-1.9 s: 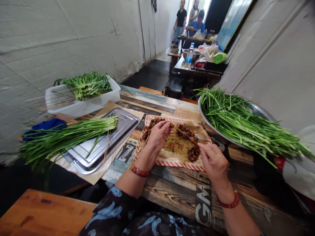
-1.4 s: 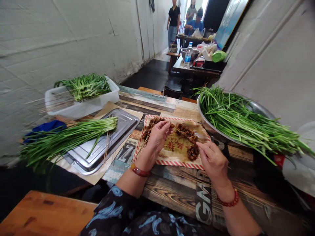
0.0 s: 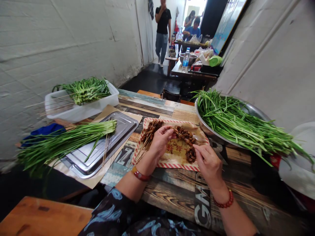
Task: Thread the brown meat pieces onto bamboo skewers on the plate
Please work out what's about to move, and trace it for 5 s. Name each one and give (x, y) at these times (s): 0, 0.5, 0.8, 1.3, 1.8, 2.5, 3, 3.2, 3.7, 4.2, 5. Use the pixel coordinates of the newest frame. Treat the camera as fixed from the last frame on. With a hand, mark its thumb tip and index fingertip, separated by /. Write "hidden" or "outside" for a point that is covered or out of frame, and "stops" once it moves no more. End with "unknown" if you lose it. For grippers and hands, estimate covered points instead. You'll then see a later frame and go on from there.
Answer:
left hand: (175, 130)/(172, 129) (172, 126)/(172, 123) (184, 138)/(185, 135) (186, 140)/(187, 138) (188, 142)/(188, 142) (178, 132)/(179, 130) (183, 136)/(184, 133) (174, 129)/(176, 126) (171, 127)/(171, 123) (173, 128)/(173, 126) (171, 127)/(172, 126)

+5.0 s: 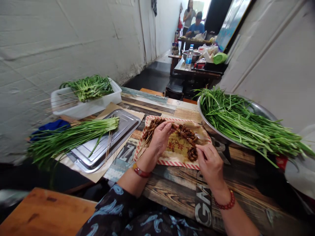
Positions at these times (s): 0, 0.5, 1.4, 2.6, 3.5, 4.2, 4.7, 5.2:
bamboo skewer loaded with meat: (189, 139) (189, 139) (186, 137) (188, 136) (187, 138) (179, 134) (158, 139) hidden
left hand: (173, 124)/(174, 123) (177, 126)/(178, 127) (178, 128)/(180, 125) (190, 139)/(193, 140) (177, 128)/(176, 121) (181, 188)/(200, 196) (164, 191)/(188, 184) (164, 151)/(180, 151)
right hand: (198, 150)/(195, 147) (197, 150)/(193, 148) (196, 149)/(194, 149) (196, 148)/(194, 149) (199, 149)/(197, 149) (182, 149)/(183, 148) (161, 145)/(161, 150) (165, 160)/(160, 159)

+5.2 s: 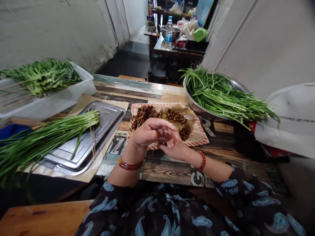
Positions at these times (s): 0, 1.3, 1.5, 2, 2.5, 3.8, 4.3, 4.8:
thin bamboo skewer: hidden hidden hidden hidden (201, 145) (196, 117) (196, 117) (200, 113)
left hand: (156, 135)/(172, 132) (191, 146)/(191, 143) (193, 150)/(194, 145) (171, 132)/(173, 129) (162, 124)/(164, 120) (140, 127)/(137, 113) (142, 127)/(139, 113) (150, 97)/(148, 94)
right hand: (159, 145)/(153, 145) (203, 155)/(200, 153) (197, 162)/(196, 161) (200, 156)/(199, 158) (203, 148)/(201, 148) (201, 121)/(197, 119) (202, 121)/(197, 119) (205, 118)/(202, 116)

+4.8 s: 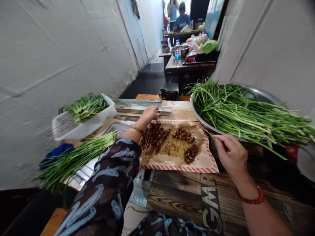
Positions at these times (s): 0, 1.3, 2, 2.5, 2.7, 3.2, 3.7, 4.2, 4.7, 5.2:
thin bamboo skewer: (209, 134) (203, 143) (200, 146) (200, 147) (200, 148) stops
brown meat piece: hidden (174, 135) (175, 137) (179, 138) (180, 139) (175, 136) (174, 136) (174, 136) (174, 136) (178, 138)
left hand: (160, 114)/(159, 111) (176, 139)/(175, 134) (179, 141)/(177, 137) (182, 144)/(180, 137) (183, 146)/(183, 137) (177, 141)/(173, 135) (173, 138)/(169, 134) (175, 139)/(170, 135) (175, 139)/(170, 135) (178, 140)/(172, 136)
right hand: (217, 141)/(212, 138) (211, 150)/(206, 145) (209, 152)/(204, 147) (208, 153)/(201, 147) stops

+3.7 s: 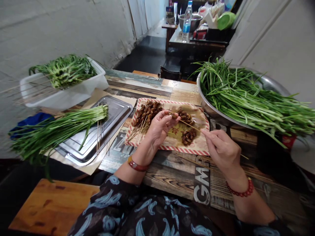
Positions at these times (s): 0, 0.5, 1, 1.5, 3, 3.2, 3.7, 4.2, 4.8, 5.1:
thin bamboo skewer: (201, 131) (200, 131) (200, 131) (200, 132) (196, 133) (196, 135) (204, 132) (207, 129) stops
brown meat piece: (174, 115) (175, 116) (175, 116) (178, 118) (184, 124) (190, 130) (201, 129) (203, 126) (203, 130) (204, 127)
left hand: (174, 117)/(169, 114) (175, 119)/(169, 114) (176, 118)/(169, 115) (179, 120)/(172, 116) (184, 124)/(183, 121) (189, 127)/(189, 125) (186, 123)/(185, 116) (172, 119)/(172, 117) (175, 121)/(177, 119) (179, 120)/(179, 117)
right hand: (208, 139)/(201, 130) (207, 138)/(201, 130) (207, 138)/(201, 130) (207, 138)/(199, 131) (202, 138)/(197, 135) (201, 138)/(199, 137) (206, 135)/(207, 135) (210, 132)/(208, 133) (208, 135)/(208, 134) (210, 133)/(209, 132)

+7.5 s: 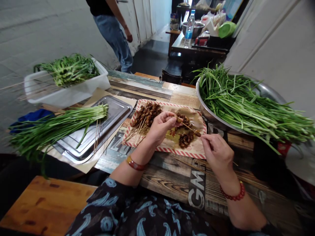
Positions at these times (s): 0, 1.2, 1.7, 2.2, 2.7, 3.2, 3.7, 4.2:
thin bamboo skewer: (198, 134) (196, 136) (195, 136) (196, 135) (196, 136) (196, 135) (196, 135) (203, 130)
brown meat piece: (197, 133) (194, 134) (194, 133) hidden hidden hidden hidden (200, 126)
brown meat piece: (179, 120) (181, 122) (182, 124) (182, 122) (188, 128) (189, 125) (187, 123) (195, 122)
left hand: (179, 119)/(175, 117) (183, 122)/(178, 120) (184, 124)/(180, 122) (181, 121)/(178, 115) (188, 129)/(189, 127) (186, 125)/(187, 120) (185, 125)/(186, 119) (182, 134)/(183, 132)
right hand: (203, 139)/(200, 138) (200, 140)/(198, 141) (200, 140)/(199, 141) (200, 139)/(197, 137) (200, 139)/(197, 139) (200, 139)/(196, 139) (202, 139)/(198, 139) (208, 136)/(204, 136)

